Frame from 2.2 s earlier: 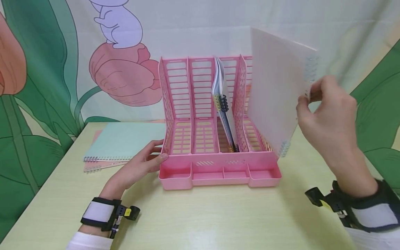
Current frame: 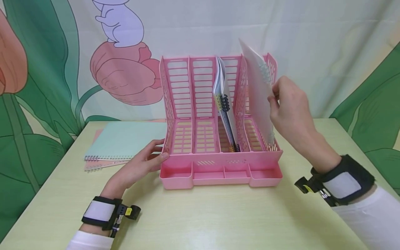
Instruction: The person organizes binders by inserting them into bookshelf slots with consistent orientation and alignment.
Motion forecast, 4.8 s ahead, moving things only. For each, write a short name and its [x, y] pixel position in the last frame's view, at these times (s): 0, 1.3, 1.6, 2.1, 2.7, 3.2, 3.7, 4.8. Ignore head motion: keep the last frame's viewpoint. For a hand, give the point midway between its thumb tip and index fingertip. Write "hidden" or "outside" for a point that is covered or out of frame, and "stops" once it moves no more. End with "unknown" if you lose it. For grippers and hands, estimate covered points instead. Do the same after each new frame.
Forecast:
pale pink spiral notebook with blue rings: [260, 92] [258, 96] [258, 98] [257, 100] [257, 102] [254, 104] [253, 105] [253, 107]
right hand: [258, 99] [253, 103] [251, 103] [250, 105] [249, 108] [245, 113] [247, 125] [261, 133]

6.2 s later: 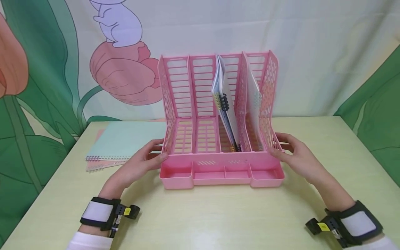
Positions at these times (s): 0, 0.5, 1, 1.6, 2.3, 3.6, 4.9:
left hand: [168, 145] [160, 142] [152, 144] [146, 150] [147, 152] [145, 158] [140, 152]

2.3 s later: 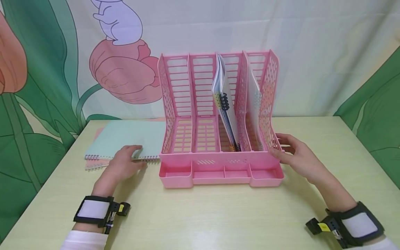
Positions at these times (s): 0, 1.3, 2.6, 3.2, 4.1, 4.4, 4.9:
mint green spiral notebook: [128, 139] [126, 142] [125, 140] [125, 139] [126, 135] [126, 133] [129, 128]
left hand: [146, 151] [145, 157] [139, 151] [137, 149] [136, 143] [134, 141] [132, 136]

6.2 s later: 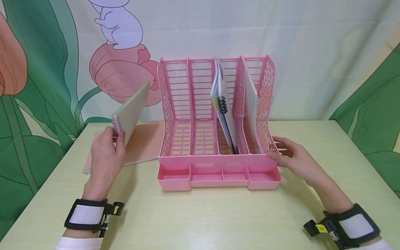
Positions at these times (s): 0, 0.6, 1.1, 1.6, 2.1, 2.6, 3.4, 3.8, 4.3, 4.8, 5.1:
mint green spiral notebook: [129, 121] [126, 118] [125, 117] [123, 117] [122, 115] [120, 114] [119, 115] stops
left hand: [127, 131] [124, 128] [123, 127] [122, 125] [120, 125] [118, 124] [116, 126] [118, 127] [119, 126] stops

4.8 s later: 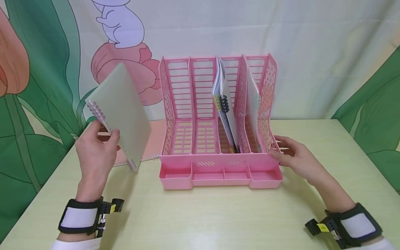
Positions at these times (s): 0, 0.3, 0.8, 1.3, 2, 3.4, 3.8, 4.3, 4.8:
mint green spiral notebook: [121, 113] [120, 111] [121, 112] [122, 105] [118, 100] [123, 92] [134, 89] [153, 87] [169, 86]
left hand: [120, 124] [119, 123] [122, 122] [121, 119] [118, 114] [121, 114] [133, 111] [148, 111] [161, 106]

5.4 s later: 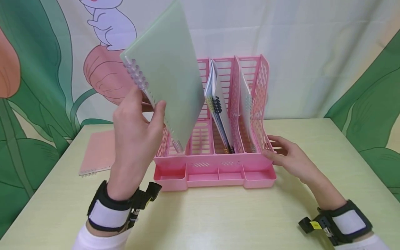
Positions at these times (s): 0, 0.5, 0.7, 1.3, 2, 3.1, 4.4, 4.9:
mint green spiral notebook: [168, 75] [172, 76] [174, 77] [178, 84] [183, 86] [185, 90] [196, 98] [198, 102]
left hand: [161, 98] [167, 94] [169, 92] [173, 95] [178, 96] [181, 96] [187, 108] [191, 110]

